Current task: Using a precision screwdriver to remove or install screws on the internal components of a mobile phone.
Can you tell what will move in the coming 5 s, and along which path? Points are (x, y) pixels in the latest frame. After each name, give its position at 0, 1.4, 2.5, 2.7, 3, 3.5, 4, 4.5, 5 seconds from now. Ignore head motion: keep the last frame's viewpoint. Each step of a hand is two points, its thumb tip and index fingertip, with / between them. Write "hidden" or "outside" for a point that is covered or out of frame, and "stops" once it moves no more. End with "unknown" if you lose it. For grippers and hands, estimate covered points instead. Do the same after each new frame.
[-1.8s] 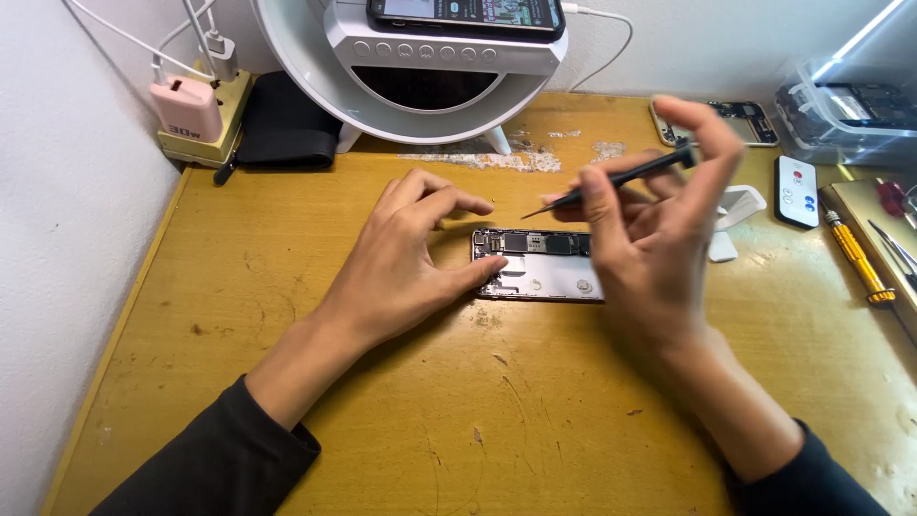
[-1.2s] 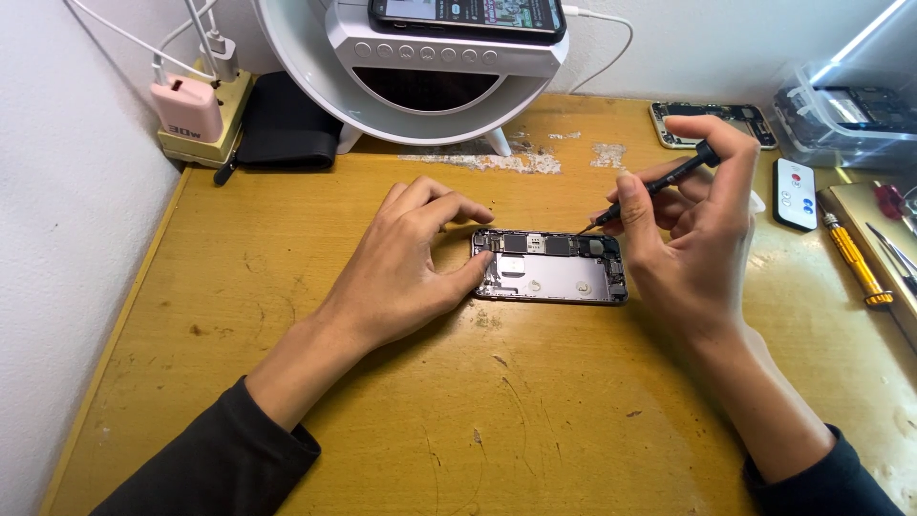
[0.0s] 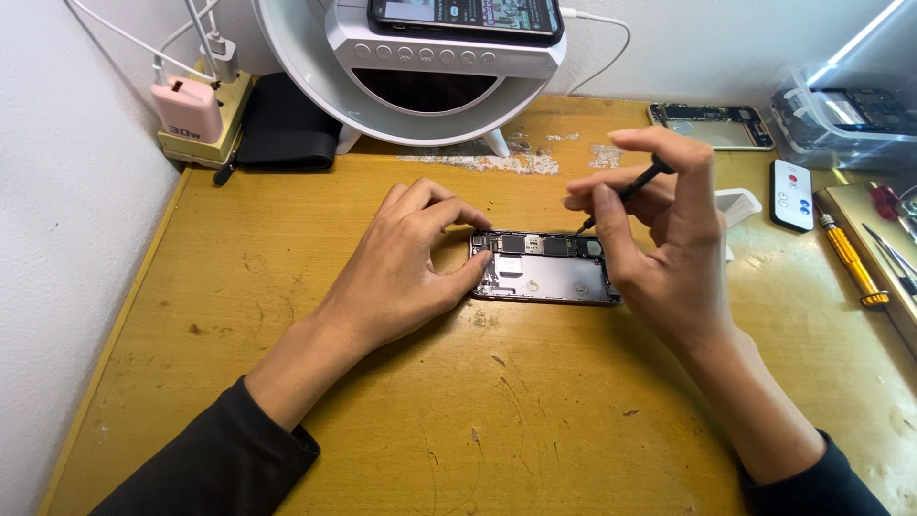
black precision screwdriver: (625, 193) (620, 189) (554, 189) (555, 189) (555, 189) (554, 190) (554, 190) (569, 190) (566, 193)
opened phone with exposed logic board: (545, 267) (544, 268) (509, 270) stops
right hand: (593, 192)/(619, 151) (590, 190)/(623, 130) (517, 201)/(573, 178) (520, 201)/(577, 177) (519, 200)/(576, 177) (519, 203)/(577, 178) (520, 203)/(579, 181) (538, 186)/(597, 156) (530, 194)/(588, 158)

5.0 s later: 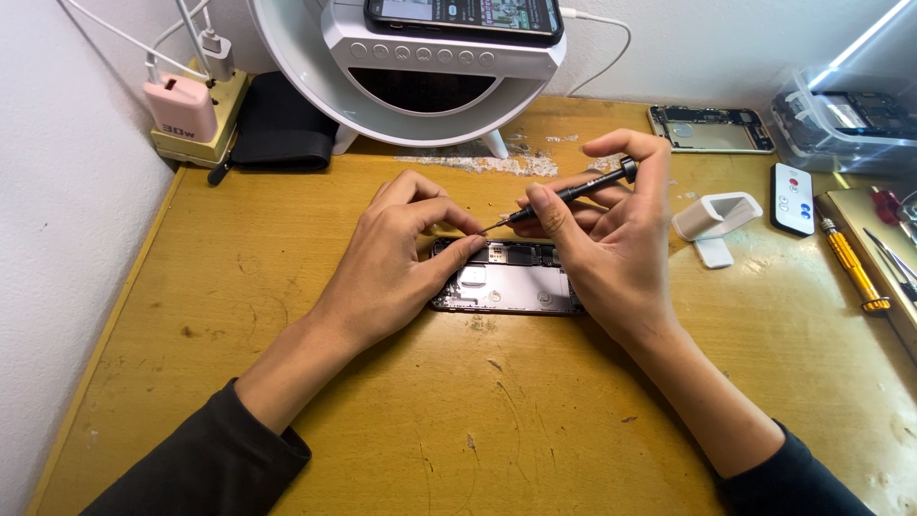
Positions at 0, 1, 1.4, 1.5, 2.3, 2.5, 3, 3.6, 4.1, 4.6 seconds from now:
black precision screwdriver: (565, 195) (619, 187) (603, 195) (603, 195) (588, 189) (579, 194) (579, 196) (578, 160) (554, 163) (555, 184)
left hand: (483, 243)/(481, 234) (492, 261)/(487, 243) (492, 260)/(488, 243) (493, 260)/(488, 242) (496, 261)/(486, 243) (496, 260)/(486, 242) (492, 261)/(486, 243) (495, 262)/(485, 244) (494, 255)/(481, 238) (484, 243)/(479, 232)
right hand: (529, 197)/(587, 161) (579, 185)/(645, 134) (567, 197)/(619, 145) (565, 198)/(616, 147) (565, 193)/(582, 128) (543, 211)/(569, 142) (547, 209)/(569, 140) (538, 160)/(613, 90) (516, 167)/(574, 112) (520, 183)/(576, 130)

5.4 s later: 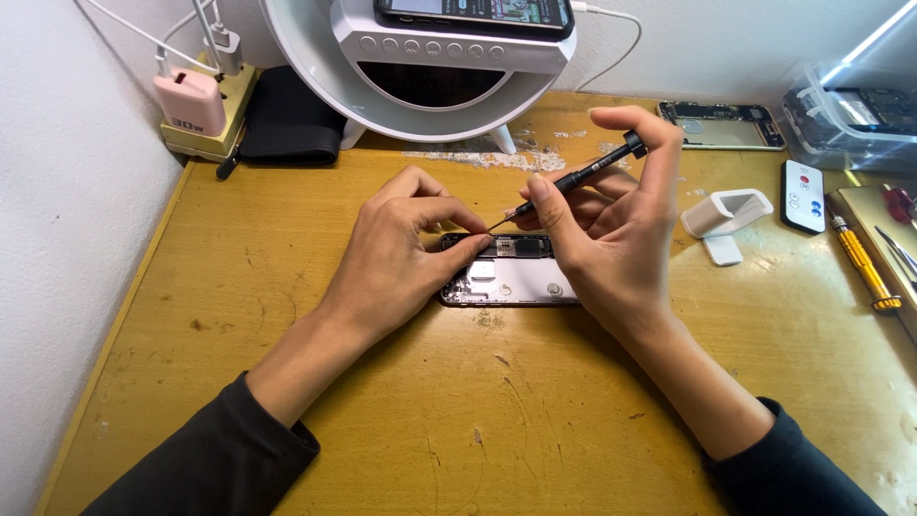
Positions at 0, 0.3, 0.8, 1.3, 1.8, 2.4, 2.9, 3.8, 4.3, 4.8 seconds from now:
black precision screwdriver: (567, 182) (563, 186) (560, 185) (560, 185) (627, 191) (622, 203) (613, 204) (603, 209) (601, 205) (555, 162)
right hand: (529, 181)/(591, 130) (524, 188)/(587, 133) (523, 188)/(584, 135) (520, 189)/(582, 128) (583, 193)/(675, 112) (584, 202)/(658, 131) (586, 206)/(629, 144) (586, 203)/(614, 145) (580, 207)/(616, 135) (517, 162)/(585, 88)

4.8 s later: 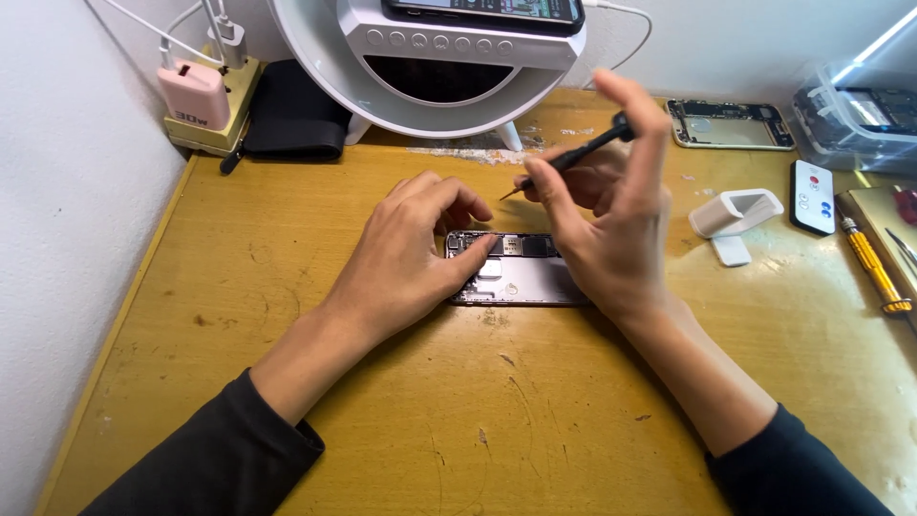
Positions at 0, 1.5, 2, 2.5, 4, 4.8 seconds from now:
black precision screwdriver: (565, 161) (566, 177) (566, 179) (566, 181) (616, 196) (599, 210)
left hand: (492, 242)/(486, 228) (487, 222)/(485, 220) (484, 226)/(487, 221) (487, 232)/(485, 219) (506, 253)/(502, 238) (507, 254)/(501, 238)
right hand: (525, 161)/(597, 85) (524, 179)/(596, 150) (526, 182)/(594, 153) (523, 184)/(594, 151) (577, 200)/(635, 125) (559, 215)/(604, 146)

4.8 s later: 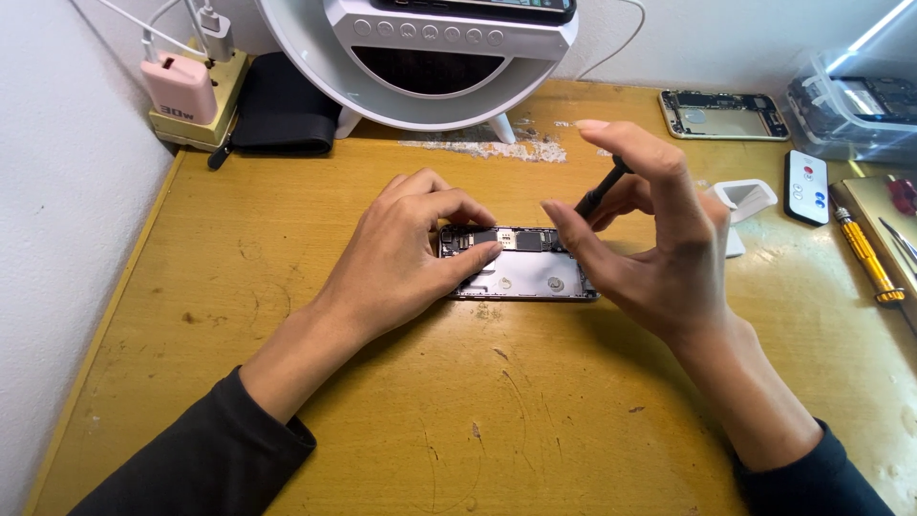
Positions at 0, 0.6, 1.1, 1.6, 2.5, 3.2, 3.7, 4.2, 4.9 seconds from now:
black precision screwdriver: (590, 202) (597, 199) (601, 197) (597, 199) (589, 209) (597, 204) (664, 210) (667, 221) (651, 236)
right hand: (551, 208)/(594, 137) (566, 196)/(600, 145) (589, 204)/(606, 138) (564, 198)/(593, 142) (558, 213)/(595, 157) (561, 210)/(609, 143) (628, 204)/(705, 142) (631, 209)/(708, 149) (608, 228)/(681, 183)

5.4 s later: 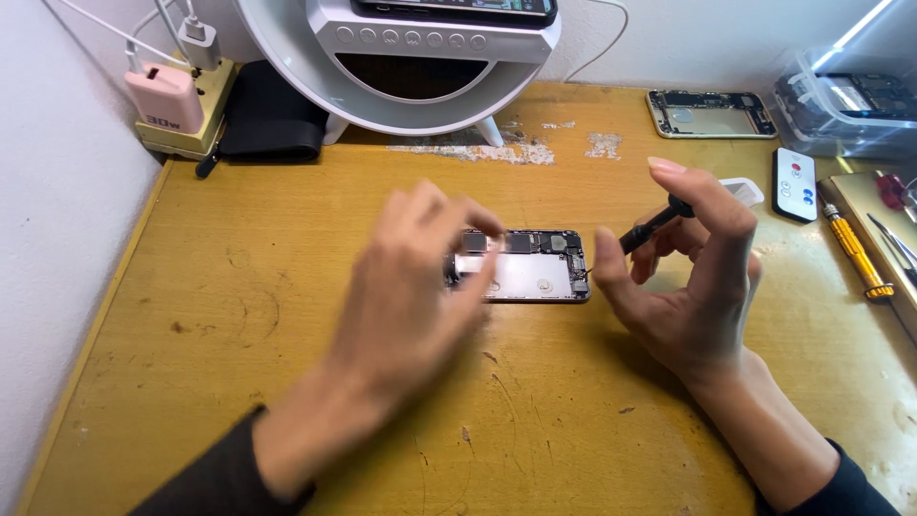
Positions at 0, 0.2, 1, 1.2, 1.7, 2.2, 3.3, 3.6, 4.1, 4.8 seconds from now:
black precision screwdriver: (636, 236) (645, 235) (661, 232) (663, 233) (671, 226) (675, 221) (705, 206) (681, 219) (681, 220) (670, 227)
opened phone with exposed logic board: (510, 265) (510, 265) (510, 265) (525, 267) (533, 257) stops
left hand: (501, 253)/(499, 240) (637, 370)/(633, 356) (654, 377)/(653, 335) (615, 335)/(582, 235) (616, 299)/(604, 236) (620, 296)/(611, 236) (598, 276)/(577, 270) (587, 279)/(573, 270) (590, 273)/(576, 270) (588, 270)/(574, 268)
right hand: (602, 232)/(665, 184) (621, 233)/(671, 179) (622, 236)/(695, 171) (639, 244)/(694, 171) (620, 236)/(701, 160) (636, 235)/(700, 146) (670, 212)/(770, 121) (646, 230)/(716, 147) (648, 230)/(718, 146) (626, 236)/(701, 166)

